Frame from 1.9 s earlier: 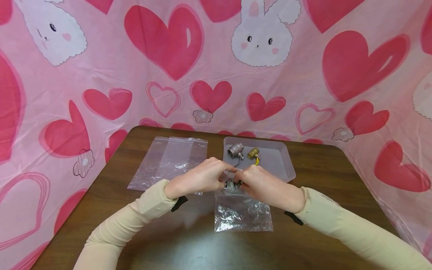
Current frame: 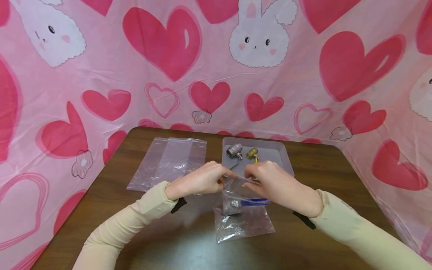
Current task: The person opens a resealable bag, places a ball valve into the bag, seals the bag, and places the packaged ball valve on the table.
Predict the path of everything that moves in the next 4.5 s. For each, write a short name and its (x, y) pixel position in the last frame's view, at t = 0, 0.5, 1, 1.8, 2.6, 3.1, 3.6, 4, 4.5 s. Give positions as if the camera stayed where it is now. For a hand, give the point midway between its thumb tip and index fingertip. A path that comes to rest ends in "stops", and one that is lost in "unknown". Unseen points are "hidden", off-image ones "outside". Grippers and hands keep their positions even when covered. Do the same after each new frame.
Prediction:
clear resealable plastic bag: (244, 208) (245, 208) (244, 207) (244, 205) (243, 202) (243, 196) (243, 191) (243, 190) (242, 188)
left hand: (230, 182) (230, 181) (233, 188) (224, 179) (220, 174) (218, 170) (218, 165) (218, 164) (219, 160)
right hand: (247, 186) (265, 201) (273, 193) (274, 188) (277, 187) (282, 182) (286, 177) (285, 176) (277, 170)

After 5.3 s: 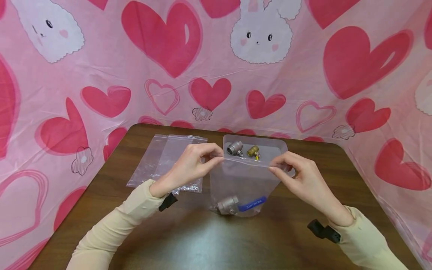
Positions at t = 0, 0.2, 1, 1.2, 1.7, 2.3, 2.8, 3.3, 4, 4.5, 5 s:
left hand: (224, 161) (225, 161) (236, 163) (239, 166) (241, 167) (243, 170) (244, 170) (237, 170) (224, 166) (223, 160) (223, 158)
right hand: (272, 171) (273, 171) (267, 170) (265, 170) (261, 171) (251, 171) (252, 172) (260, 176) (276, 173) (281, 172) (287, 173)

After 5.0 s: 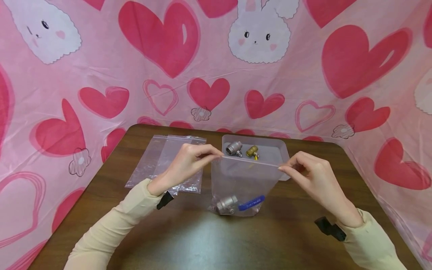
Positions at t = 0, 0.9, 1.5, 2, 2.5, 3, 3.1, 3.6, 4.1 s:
large steel ball valve with blue handle: (231, 205) (230, 204) (230, 203) (228, 205) (227, 212) (229, 225) (229, 224) (227, 221) (226, 217)
clear resealable plastic bag: (242, 187) (242, 186) (242, 185) (239, 183) (239, 187) (236, 191) (235, 191) stops
left hand: (221, 158) (224, 159) (223, 157) (217, 153) (217, 155) (214, 155) (212, 154) stops
right hand: (285, 173) (278, 179) (259, 197) (256, 199) (257, 205) (255, 208) (254, 207) (252, 209) (252, 204)

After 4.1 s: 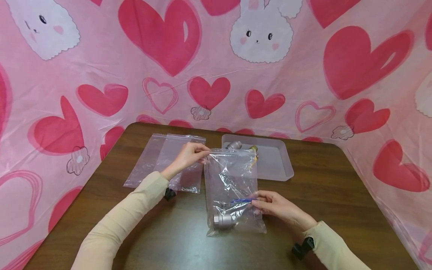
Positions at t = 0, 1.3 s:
large steel ball valve with blue handle: (226, 218) (239, 215)
clear resealable plastic bag: (232, 190) (247, 193)
left hand: (210, 154) (211, 173)
right hand: (252, 205) (265, 206)

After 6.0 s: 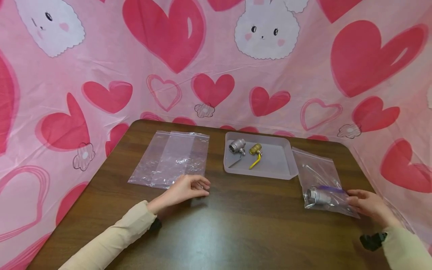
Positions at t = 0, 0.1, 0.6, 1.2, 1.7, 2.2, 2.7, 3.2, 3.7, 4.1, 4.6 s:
left hand: (209, 192) (209, 191) (200, 180) (186, 162) (178, 152) (173, 143) (171, 138) (170, 136) (169, 137) (168, 137) (170, 133)

